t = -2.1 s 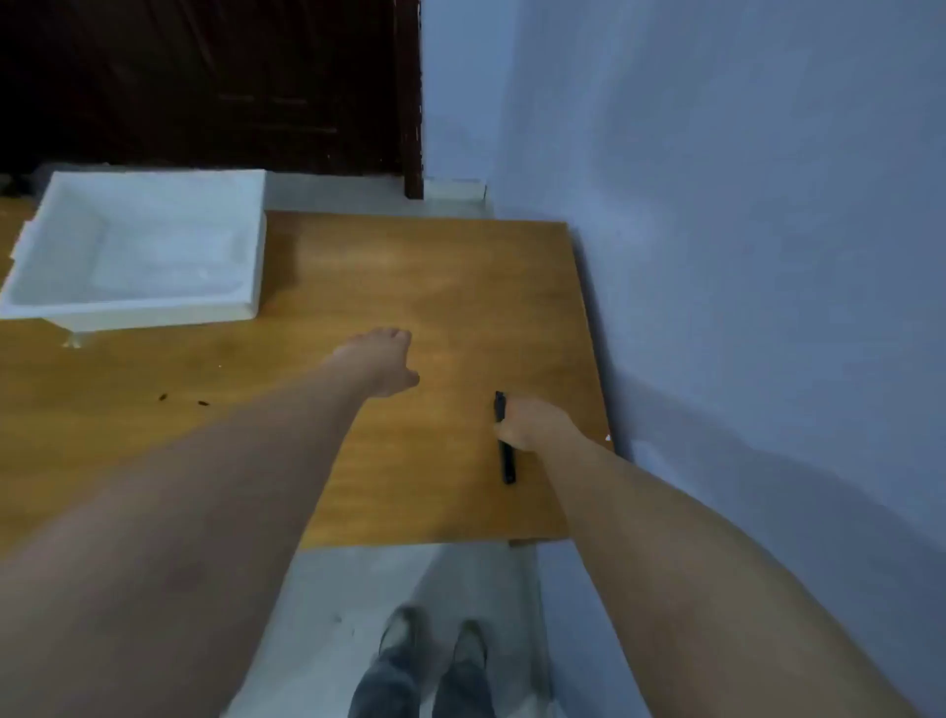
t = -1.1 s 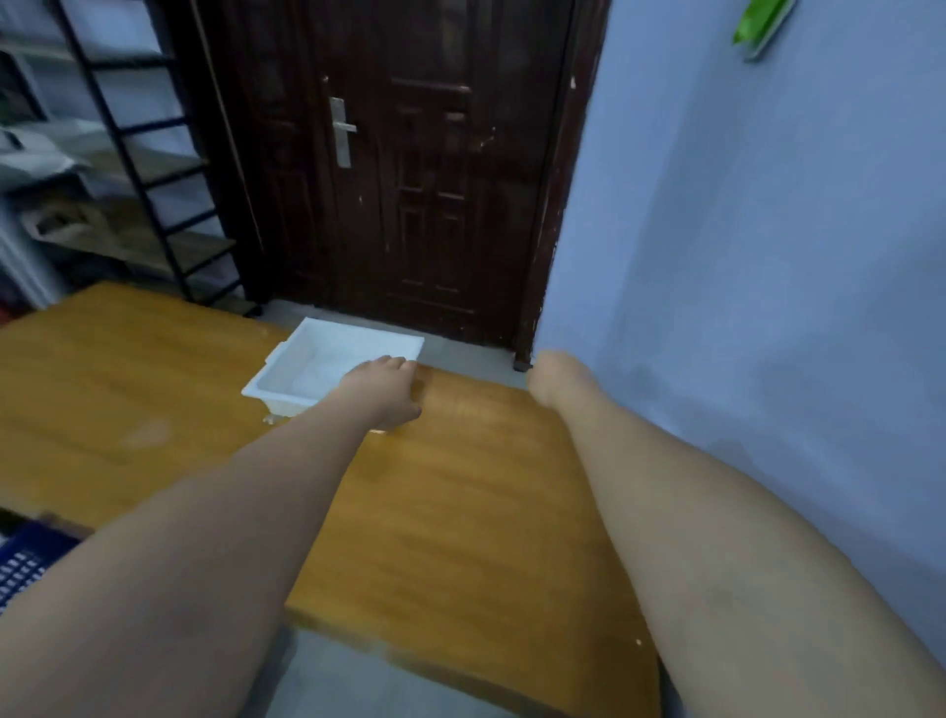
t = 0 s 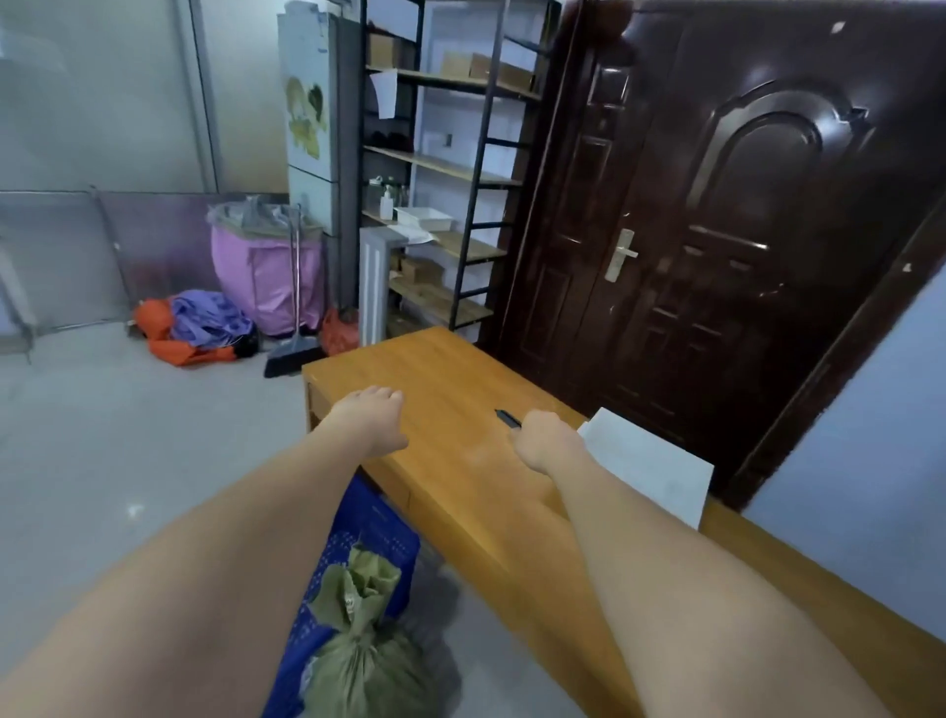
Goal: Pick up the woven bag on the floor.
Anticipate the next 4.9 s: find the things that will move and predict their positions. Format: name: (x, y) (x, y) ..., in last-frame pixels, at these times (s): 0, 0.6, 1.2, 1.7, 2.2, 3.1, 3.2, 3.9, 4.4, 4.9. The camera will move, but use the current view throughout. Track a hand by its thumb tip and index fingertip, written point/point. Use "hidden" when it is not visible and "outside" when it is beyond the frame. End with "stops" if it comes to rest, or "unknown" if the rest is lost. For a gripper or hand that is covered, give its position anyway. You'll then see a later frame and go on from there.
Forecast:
black utility knife: (514, 423) (421, 455) (417, 616) (400, 653) (393, 645) (384, 641) (381, 643) (368, 647) stops
green woven bag: (362, 651) (362, 651) (362, 651) (358, 650) (353, 648) (348, 661) (347, 659) (348, 662) stops
left hand: (409, 432)/(401, 386) (359, 450)/(350, 431) (390, 588)/(401, 559) unknown
right hand: (521, 430)/(524, 444) (422, 459)/(429, 472) (415, 616)/(426, 626) (395, 656)/(404, 660) (391, 648)/(393, 656) (385, 648)/(378, 638) (381, 650)/(373, 646) (368, 645)/(379, 663) (367, 648)/(381, 669) (364, 650)/(379, 661)

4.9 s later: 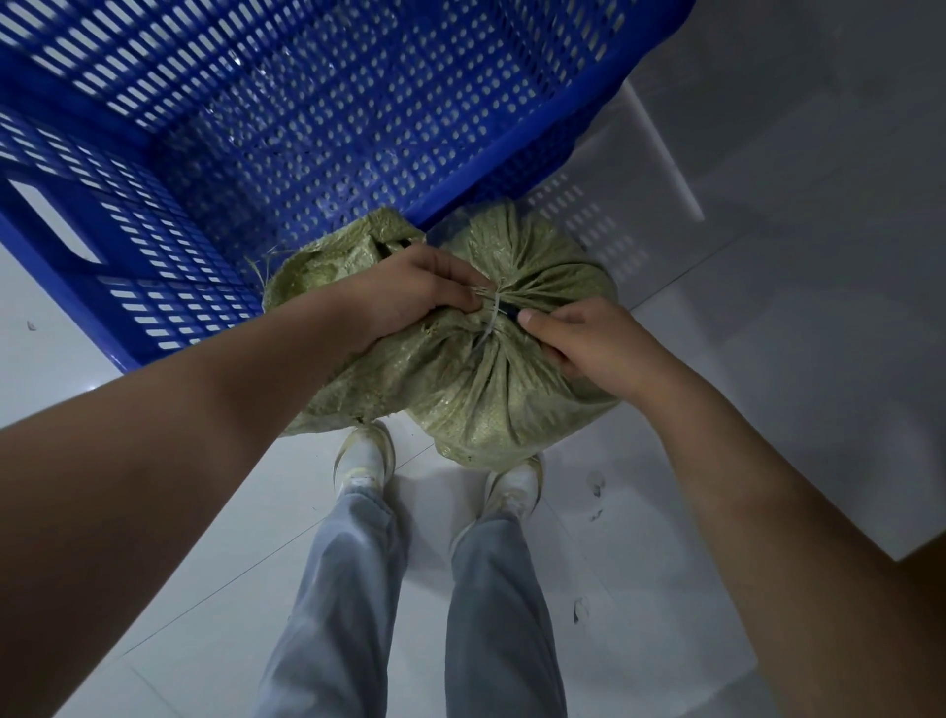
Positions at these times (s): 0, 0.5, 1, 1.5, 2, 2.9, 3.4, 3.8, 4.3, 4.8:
black utility knife: (513, 312) (520, 312) (523, 325) (518, 329) (522, 325) hidden hidden (565, 281) (580, 353) (651, 405)
green woven bag: (470, 340) (473, 340) (485, 349) (487, 360) (485, 356) (505, 361) (484, 358) (484, 369) (482, 369) (518, 424)
left hand: (473, 303)/(503, 289) (485, 304)/(507, 293) (495, 315)/(509, 306) (496, 323)/(512, 311) (499, 318)/(509, 305) (508, 322)/(523, 310) (463, 309)/(472, 296) (478, 314)/(450, 260) (547, 350)/(462, 273) (542, 401)/(547, 369)
right hand: (512, 309)/(556, 352) (522, 306)/(568, 344) (527, 318)/(564, 394) (516, 322)/(551, 373) (523, 316)/(566, 368) (520, 326)/(557, 410) (562, 303)/(581, 388) (564, 285)/(556, 341) (567, 347)/(553, 306) (628, 407)/(607, 353)

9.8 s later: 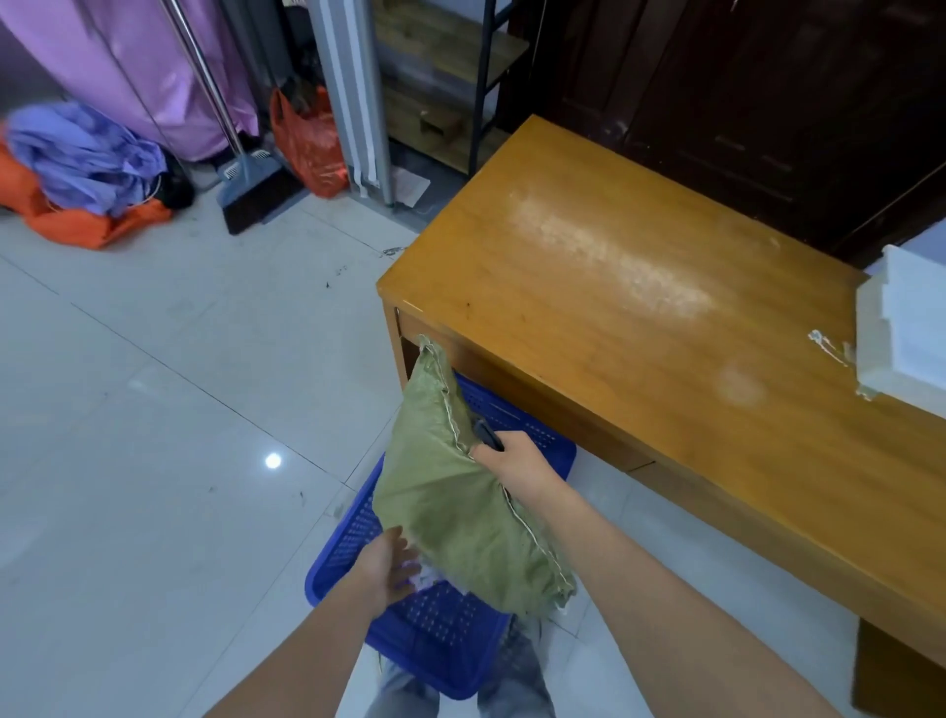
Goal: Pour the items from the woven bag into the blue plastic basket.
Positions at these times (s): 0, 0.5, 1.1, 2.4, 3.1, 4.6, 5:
black utility knife: (489, 437) (479, 461) (538, 437) (634, 292) (745, 276) (822, 238) hidden
green woven bag: (461, 500) (460, 530) (475, 514) (512, 429) (507, 441) (490, 467) outside
left hand: (403, 527)/(415, 543) (438, 470)/(467, 418) (442, 420)/(442, 422) (441, 283)/(455, 277) (380, 255)/(345, 259) outside/(566, 38) unknown
right hand: (472, 452)/(498, 461) (458, 471)/(485, 485) (516, 458)/(538, 460) (646, 297)/(645, 302) (744, 275)/(762, 297) (733, 141)/(732, 201) unknown

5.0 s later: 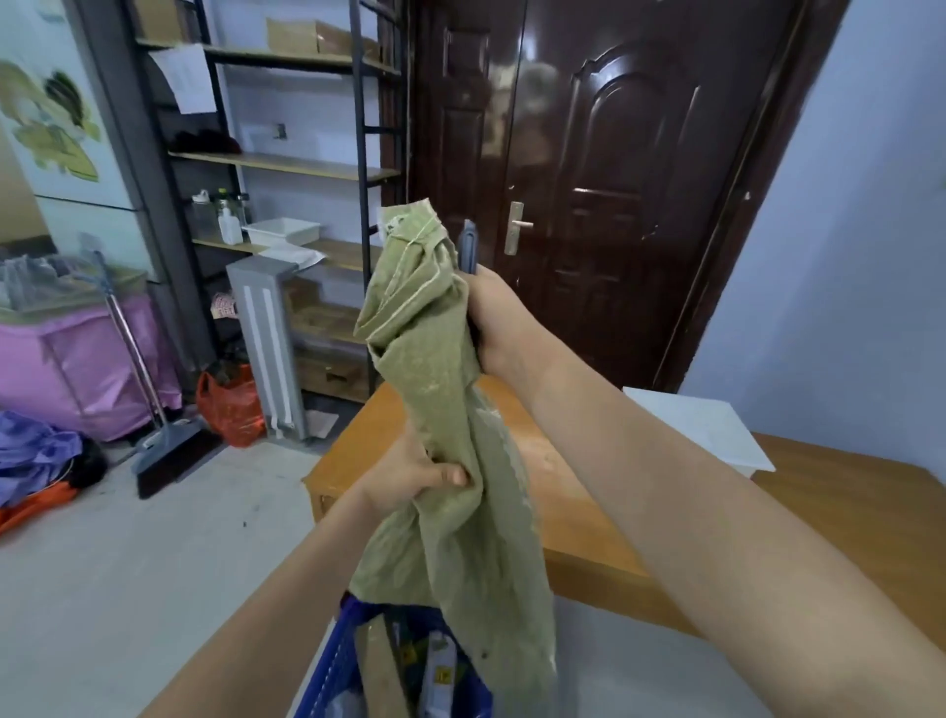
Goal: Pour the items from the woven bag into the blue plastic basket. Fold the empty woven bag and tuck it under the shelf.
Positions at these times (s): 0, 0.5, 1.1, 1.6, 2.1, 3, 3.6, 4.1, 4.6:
black utility knife: (469, 266) (602, 255) (742, 646) outside hidden hidden hidden hidden hidden
green woven bag: (451, 466) (622, 528) (551, 536) outside hidden hidden hidden hidden hidden
left hand: (476, 472)/(460, 403) (590, 535)/(586, 515) (531, 404)/(561, 428) (903, 664)/outside unknown
right hand: (425, 277)/(422, 276) (549, 282)/(551, 290) (723, 711)/outside outside unknown

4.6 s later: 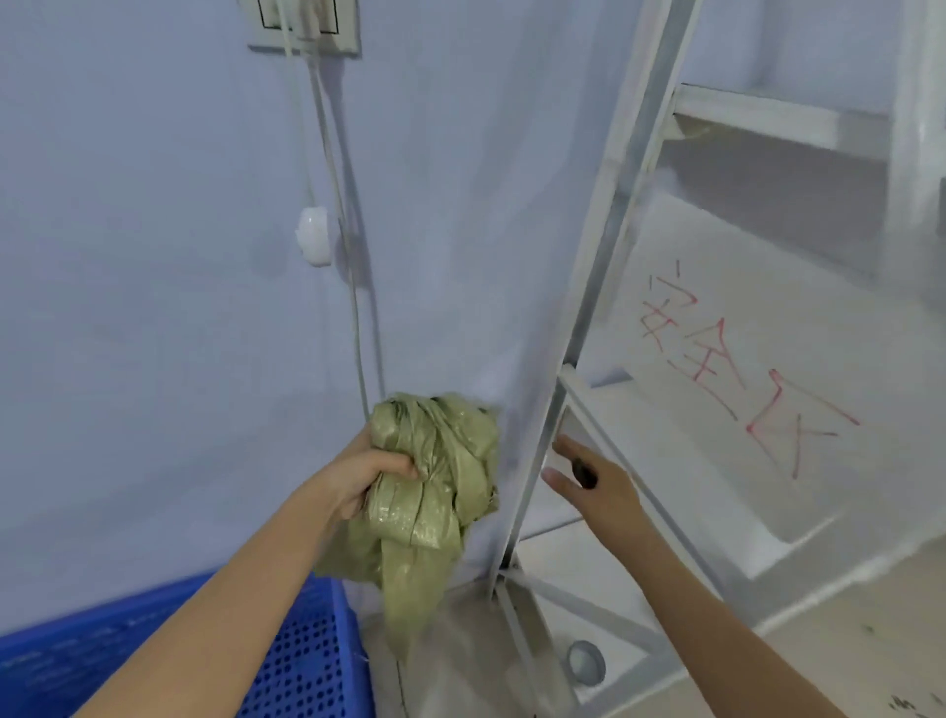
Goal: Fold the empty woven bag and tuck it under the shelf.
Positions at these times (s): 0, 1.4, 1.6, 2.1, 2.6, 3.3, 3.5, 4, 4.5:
black utility knife: (585, 474) (527, 615) (522, 655) (501, 659) (501, 648) (496, 646) (497, 636) (500, 644) (504, 633)
green woven bag: (426, 496) (482, 614) (479, 628) (478, 640) (480, 637) (476, 630) stops
left hand: (418, 482)/(429, 431) (482, 628)/(462, 617) (480, 635)/(474, 630) (477, 650)/(465, 649) (483, 656)/(478, 646) (475, 638)/(466, 620) (475, 628)/(467, 616) (476, 636)/(469, 621) (475, 641)/(470, 619)
right hand: (541, 474)/(556, 432) (497, 601)/(501, 577) (492, 623)/(494, 629) (480, 653)/(485, 640) (488, 646)/(485, 647) (481, 637)/(481, 641) (480, 636)/(483, 643) (474, 628)/(485, 641) (488, 627)/(502, 639)

